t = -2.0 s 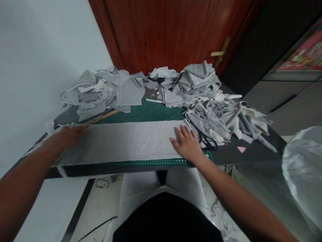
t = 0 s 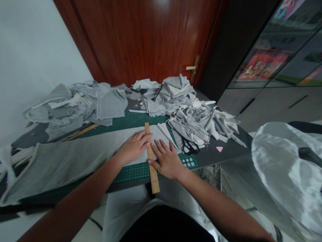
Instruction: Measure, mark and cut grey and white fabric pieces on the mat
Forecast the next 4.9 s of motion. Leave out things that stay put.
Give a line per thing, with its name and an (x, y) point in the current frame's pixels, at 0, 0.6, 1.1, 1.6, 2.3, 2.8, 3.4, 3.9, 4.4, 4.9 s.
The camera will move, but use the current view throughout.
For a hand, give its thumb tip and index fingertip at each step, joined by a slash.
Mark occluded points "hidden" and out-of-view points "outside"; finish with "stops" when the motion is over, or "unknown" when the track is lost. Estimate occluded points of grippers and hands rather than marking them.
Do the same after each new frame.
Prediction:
pink triangular tailor's chalk: (219, 149) hidden hidden hidden (180, 151) (156, 144) (152, 145) (153, 145) (151, 137) (150, 130)
left hand: (148, 143)/(151, 135) (149, 146)/(152, 140) (149, 146)/(152, 141) (149, 146)/(152, 141) (148, 147)/(152, 140) (150, 153)/(151, 139) (151, 155)/(151, 140) (154, 156)/(151, 137) stops
right hand: (147, 161)/(150, 145) (217, 148)/(220, 143) (210, 141)/(213, 136) (215, 151)/(214, 147) (179, 154)/(179, 150) (156, 148)/(154, 148) (153, 148)/(149, 146) (153, 147)/(150, 145) (152, 140)/(149, 138) (151, 133)/(148, 131)

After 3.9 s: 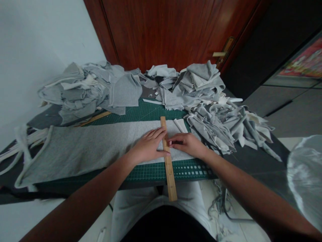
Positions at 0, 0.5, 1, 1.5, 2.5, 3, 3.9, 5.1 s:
pink triangular tailor's chalk: (170, 143) (168, 133) (166, 124) (165, 119) (170, 127) (168, 130) (172, 151) (175, 165)
right hand: (170, 145)/(166, 142) (169, 136)/(165, 134) (167, 127)/(163, 125) (166, 122)/(163, 119) (170, 128)/(168, 126) (168, 132)/(164, 130) (172, 153)/(168, 152) (175, 167)/(170, 166)

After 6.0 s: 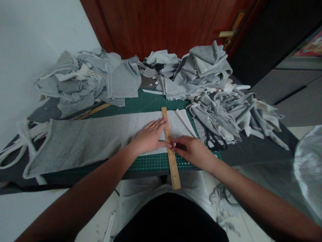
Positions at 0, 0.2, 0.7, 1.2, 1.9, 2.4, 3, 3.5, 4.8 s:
wooden ruler: (170, 147) (170, 147) (170, 147) (170, 147) (170, 147) (170, 147) (169, 148) (169, 147) (158, 148)
pink triangular tailor's chalk: (174, 145) (174, 145) (173, 141) (172, 138) (171, 130) (169, 121) (167, 112) (166, 109) (249, 142)
right hand: (173, 148)/(170, 145) (175, 148)/(170, 145) (173, 145)/(168, 141) (173, 142)/(168, 138) (171, 133)/(165, 129) (169, 124)/(164, 119) (168, 115)/(164, 111) (166, 111)/(163, 108) (250, 144)/(250, 144)

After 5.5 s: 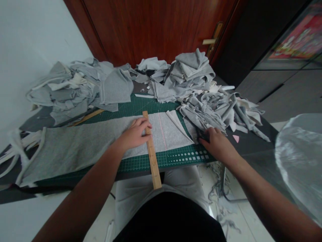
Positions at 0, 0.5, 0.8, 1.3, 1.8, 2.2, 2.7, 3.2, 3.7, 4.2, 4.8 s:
black scissors: (200, 132) (210, 149) (202, 139) (218, 99) (252, 71) (202, 182) (191, 193) (184, 191) (182, 186) stops
small grey fabric scrap: (192, 129) (204, 157) (196, 156) (205, 120) (208, 119) stops
left hand: (150, 136)/(151, 129) (151, 137)/(151, 131) (154, 140)/(156, 136) (155, 146)/(157, 144) (161, 155)/(160, 153) (161, 154)/(159, 154) (160, 153)/(158, 153) (162, 152)/(160, 152) (162, 151)/(160, 151) (164, 151)/(162, 153) (164, 151)/(163, 152)
right hand: (201, 138)/(203, 135) (215, 159)/(215, 164) (207, 143)/(208, 150) (226, 101)/(220, 110) (250, 75)/(246, 86) (216, 214)/(205, 214) (201, 221)/(194, 230) (194, 215)/(184, 220) (192, 207)/(183, 213) (190, 205)/(180, 206) (190, 205)/(180, 207)

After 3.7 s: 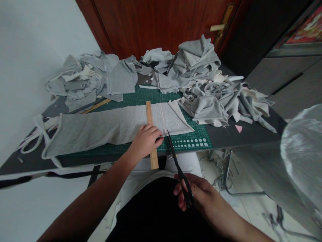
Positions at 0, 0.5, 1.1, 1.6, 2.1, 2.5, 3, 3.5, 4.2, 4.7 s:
black scissors: (179, 168) (178, 168) (178, 168) (177, 165) (174, 163) (173, 161) (174, 161) (172, 160) (172, 157) (172, 152)
right hand: (183, 181)/(176, 188) (182, 180)/(175, 183) (182, 180)/(175, 184) (179, 173)/(176, 187) (171, 168)/(173, 178) (169, 166)/(174, 174) (169, 166)/(174, 173) (168, 165)/(173, 174) (167, 162)/(173, 169) (168, 158)/(174, 166)

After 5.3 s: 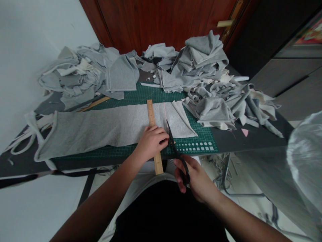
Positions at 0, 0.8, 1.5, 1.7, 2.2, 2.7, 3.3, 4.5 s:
black scissors: (176, 152) (174, 148) (173, 145) (173, 145) (172, 141) (170, 138) (170, 136) (172, 139)
left hand: (168, 140)/(168, 141) (168, 140)/(168, 141) (166, 141)/(168, 141) (166, 141)/(168, 141) (166, 141)/(168, 141) (168, 140)/(167, 142) (166, 141)/(166, 141) (176, 120)/(173, 125)
right hand: (172, 159)/(177, 166) (171, 155)/(176, 162) (169, 152)/(177, 158) (169, 152)/(177, 157) (167, 148)/(174, 153) (167, 144)/(173, 150) (167, 141)/(171, 148) (167, 140)/(169, 146)

